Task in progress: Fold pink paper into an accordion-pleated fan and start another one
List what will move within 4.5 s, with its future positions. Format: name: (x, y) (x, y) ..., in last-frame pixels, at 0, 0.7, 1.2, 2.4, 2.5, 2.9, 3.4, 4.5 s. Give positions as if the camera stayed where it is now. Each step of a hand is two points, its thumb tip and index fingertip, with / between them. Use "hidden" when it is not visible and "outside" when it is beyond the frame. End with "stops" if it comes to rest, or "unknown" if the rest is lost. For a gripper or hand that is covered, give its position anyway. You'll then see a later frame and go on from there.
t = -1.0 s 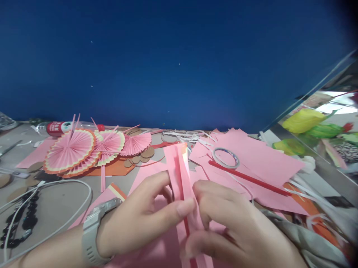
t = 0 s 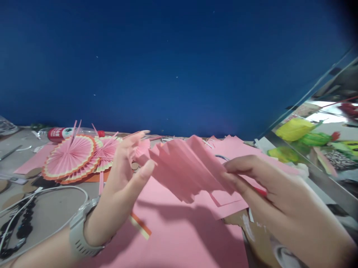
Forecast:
pleated pink paper with orange and yellow trim: (186, 167) (187, 210) (181, 189) (182, 215) (183, 213) (190, 218) (185, 225) (183, 224)
right hand: (229, 173)/(223, 173) (197, 185)/(194, 183) (211, 178)/(201, 172) (213, 189)/(203, 179) (205, 193)/(202, 184) (204, 188)/(205, 196) (197, 220)/(189, 180) (196, 193)/(206, 207)

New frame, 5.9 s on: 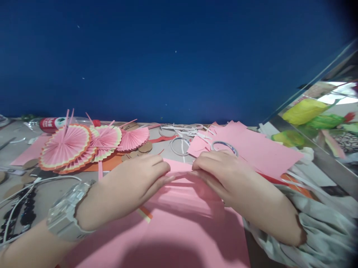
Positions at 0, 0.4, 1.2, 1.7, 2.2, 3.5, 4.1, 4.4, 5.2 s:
pleated pink paper with orange and yellow trim: (186, 195) (184, 210) (198, 215) (199, 207) (188, 221) (184, 235) (184, 255) (184, 257) (184, 233)
left hand: (168, 178)/(159, 183) (174, 176)/(160, 188) (153, 163)/(132, 177) (162, 176)/(151, 184) (155, 184)/(149, 190) (186, 201)/(171, 217) (183, 264)/(168, 252) (184, 250)/(184, 249) (183, 193)/(184, 189)
right hand: (195, 170)/(200, 180) (194, 176)/(187, 173) (237, 163)/(223, 154) (231, 179)/(217, 163) (230, 172)/(216, 158) (195, 200)/(210, 226) (208, 229)/(216, 256) (201, 228)/(212, 257) (197, 199)/(199, 209)

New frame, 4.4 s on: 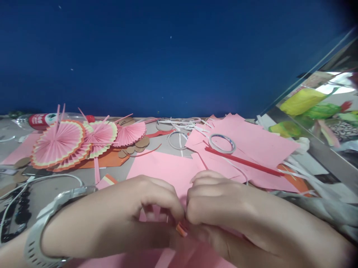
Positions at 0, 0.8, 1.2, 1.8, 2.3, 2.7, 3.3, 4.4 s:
pleated pink paper with orange and yellow trim: (182, 249) (181, 226) (182, 205) (190, 191) (191, 205) (184, 202) (190, 212) (212, 207)
left hand: (182, 243)/(181, 242) (179, 186)/(180, 183) (178, 187)/(190, 170) (183, 184)/(190, 162) (179, 179)/(186, 169) unknown
right hand: (199, 221)/(210, 249) (194, 192)/(196, 202) (192, 179)/(190, 187) (199, 168)/(201, 167) (195, 163)/(198, 174) (194, 169)/(187, 155) (195, 174)/(199, 177) (229, 154)/(227, 162)

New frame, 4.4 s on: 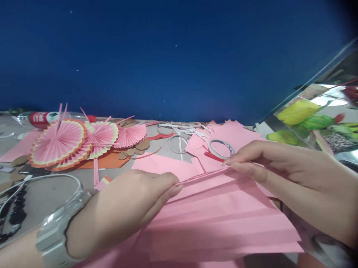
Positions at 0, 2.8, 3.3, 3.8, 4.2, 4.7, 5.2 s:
pleated pink paper with orange and yellow trim: (213, 212) (223, 193) (206, 187) (195, 189) (188, 187) (190, 191) (181, 209)
left hand: (175, 187)/(159, 201) (168, 172)/(165, 185) (163, 158)/(160, 167) (168, 157)/(164, 166) (174, 177)/(173, 165) (168, 166)/(162, 175) (168, 188)/(170, 195)

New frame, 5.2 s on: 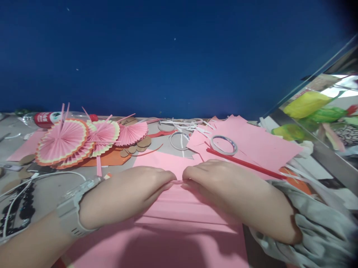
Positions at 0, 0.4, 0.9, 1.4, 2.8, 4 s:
pleated pink paper with orange and yellow trim: (182, 205) (181, 191) (180, 195) (176, 195) (175, 186) (181, 180)
left hand: (169, 184)/(171, 191) (155, 180)/(165, 186) (150, 185)/(166, 188) (152, 181)/(162, 187) (162, 179)/(155, 182) (166, 168)/(175, 163)
right hand: (187, 183)/(192, 188) (200, 182)/(190, 164) (193, 181)/(199, 187) (200, 182)/(200, 193) (193, 179)/(195, 184) (184, 169)/(186, 174)

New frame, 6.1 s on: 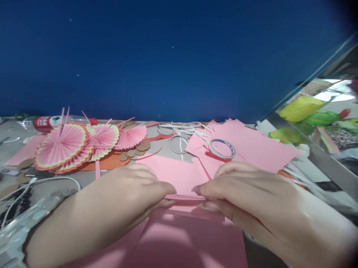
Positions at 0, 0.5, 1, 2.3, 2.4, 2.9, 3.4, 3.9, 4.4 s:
pleated pink paper with orange and yellow trim: (186, 203) (201, 198) (187, 187) (180, 221) (181, 221) (182, 204) (179, 203) (179, 194) (184, 209)
right hand: (213, 196)/(203, 199) (254, 197)/(245, 191) unknown

